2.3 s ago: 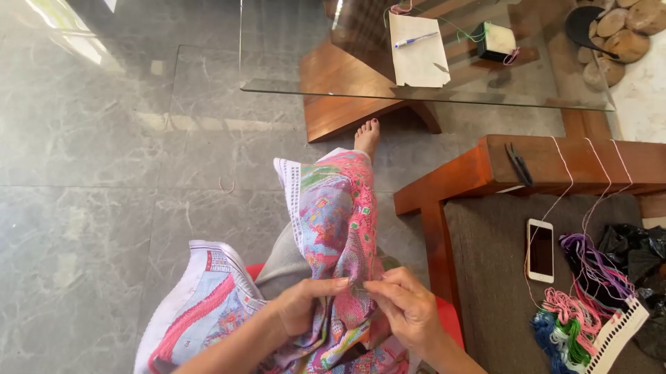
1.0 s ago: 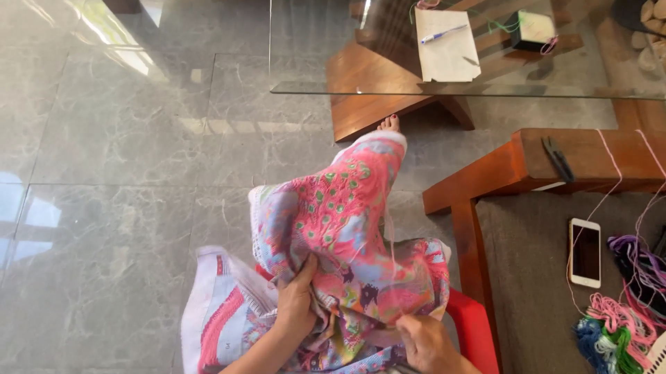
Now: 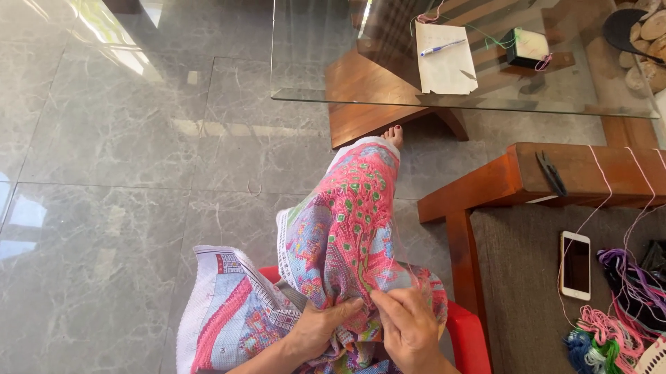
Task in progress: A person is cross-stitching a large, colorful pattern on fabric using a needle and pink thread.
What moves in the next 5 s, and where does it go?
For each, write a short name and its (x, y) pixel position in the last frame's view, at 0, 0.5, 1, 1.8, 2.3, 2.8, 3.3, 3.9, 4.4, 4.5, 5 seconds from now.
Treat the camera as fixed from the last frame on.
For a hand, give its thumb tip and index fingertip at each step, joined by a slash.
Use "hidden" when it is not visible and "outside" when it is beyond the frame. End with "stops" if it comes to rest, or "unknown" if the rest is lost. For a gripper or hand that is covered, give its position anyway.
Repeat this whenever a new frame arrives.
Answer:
needle with pink thread: (370, 294) (370, 298) (370, 299) (367, 294) (368, 293) (367, 293) (366, 293) (364, 294) (369, 295) (370, 296) (368, 279)
left hand: (361, 300)/(366, 280) (365, 304)/(367, 282) (365, 305)/(367, 283) (359, 294)/(360, 277) (364, 297)/(374, 297) (363, 292)/(372, 293) (365, 292)/(372, 300) (364, 292)/(367, 294) (368, 308)/(371, 289) (369, 309)/(372, 288) (366, 314)/(369, 289)
right hand: (377, 304)/(374, 291) (379, 310)/(374, 295) (384, 308)/(373, 295) (375, 303)/(370, 292) (374, 302)/(373, 291) (375, 301)/(372, 293) (372, 304)/(371, 294) (368, 302)/(368, 293) (373, 301)/(373, 281) (373, 300)/(372, 279) (377, 240)/(377, 248)

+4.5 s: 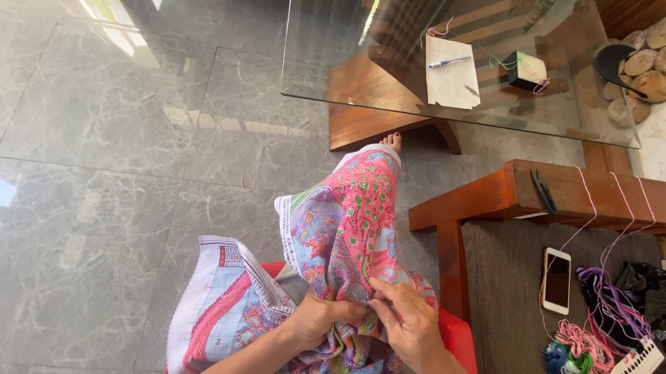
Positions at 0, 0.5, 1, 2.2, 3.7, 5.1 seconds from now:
needle with pink thread: (369, 297) (370, 280) (534, 212) (520, 185) (367, 293) (365, 295)
left hand: (368, 310)/(371, 290) (364, 315)/(367, 291) (361, 315)/(364, 299) (360, 309)/(364, 294) (361, 301)/(364, 277) (357, 298)/(365, 296)
right hand: (372, 301)/(373, 280) (381, 243)/(381, 251) (639, 129)/(635, 124) (523, 190)/(541, 188) (379, 301)/(371, 290) (371, 302)/(369, 293)

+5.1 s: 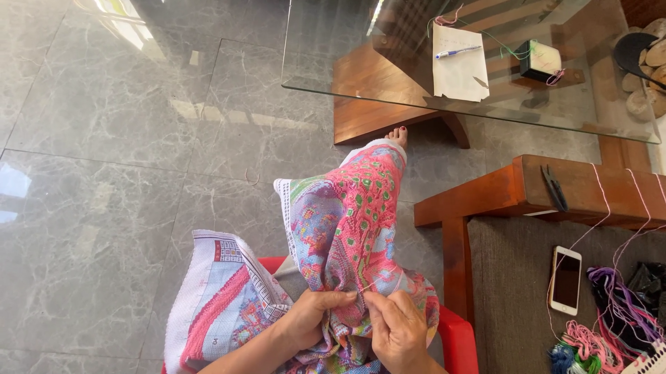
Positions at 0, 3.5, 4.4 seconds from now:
needle with pink thread: (363, 293) (454, 288) (370, 290)
left hand: (356, 296)/(364, 294) (366, 298)/(366, 276) (366, 299)/(368, 274)
right hand: (369, 301)/(368, 292) (471, 308)/(468, 297) (379, 300)/(373, 287)

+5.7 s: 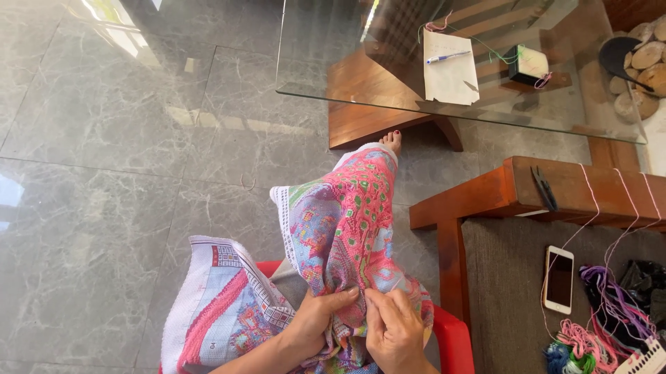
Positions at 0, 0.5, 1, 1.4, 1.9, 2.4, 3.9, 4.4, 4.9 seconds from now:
needle with pink thread: (364, 291) (362, 291) (359, 292) (385, 293) (360, 290) (503, 215) (445, 230) (365, 291) (364, 292)
left hand: (358, 292)/(359, 274) (358, 293)/(366, 295) (357, 296)/(365, 295) (366, 302)/(365, 281) (365, 303)/(362, 286) (360, 308)/(362, 286) (356, 300)/(357, 274) stops
right hand: (369, 298)/(367, 290) (367, 301)/(366, 291) (361, 297)/(362, 290) (388, 293)/(384, 287) (364, 285)/(363, 287) (578, 80)/(582, 62) (454, 250)/(449, 243) (375, 301)/(368, 289) (376, 300)/(367, 289)

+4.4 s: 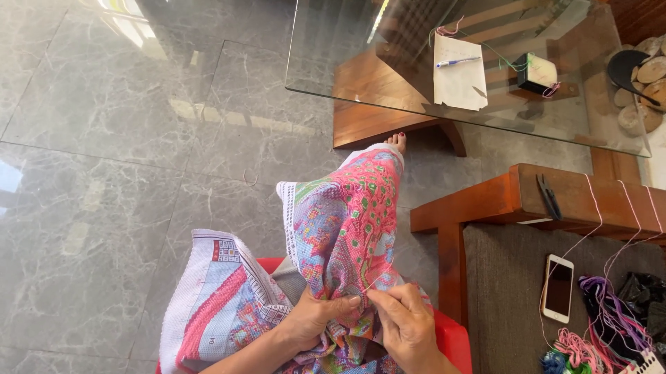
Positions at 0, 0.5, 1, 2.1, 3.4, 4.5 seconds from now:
left hand: (360, 298)/(360, 273) (360, 300)/(361, 274) (364, 300)/(365, 277) (359, 297)/(368, 289) (362, 298)/(370, 296) (372, 310)/(371, 283)

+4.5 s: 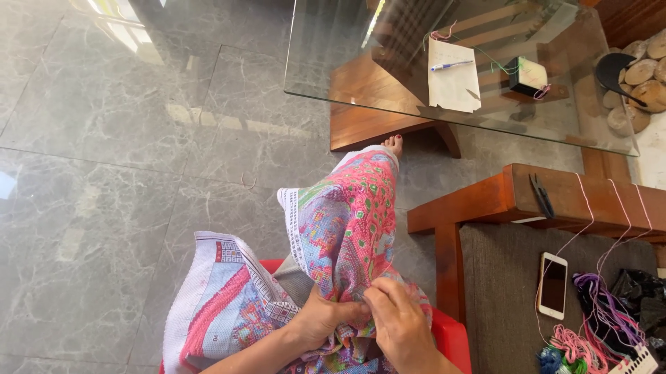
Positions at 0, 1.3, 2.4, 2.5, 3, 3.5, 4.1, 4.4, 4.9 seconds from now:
needle with pink thread: (366, 291) (445, 355) (395, 304) (400, 307) (379, 297) (378, 296) (376, 292) stops
left hand: (372, 307)/(370, 281) (368, 299)/(369, 278) (363, 311)/(368, 291) (366, 309)/(371, 290) (369, 306)/(372, 282) (371, 305)/(373, 279) (366, 293)/(372, 283) (366, 293)/(375, 296) (367, 294)/(376, 294)
right hand: (370, 297)/(368, 293) outside (398, 323)/(397, 312) (408, 319)/(402, 314) (385, 307)/(382, 296) (388, 306)/(379, 296) (383, 301)/(376, 292) (381, 300)/(376, 292) (374, 299)/(377, 294)

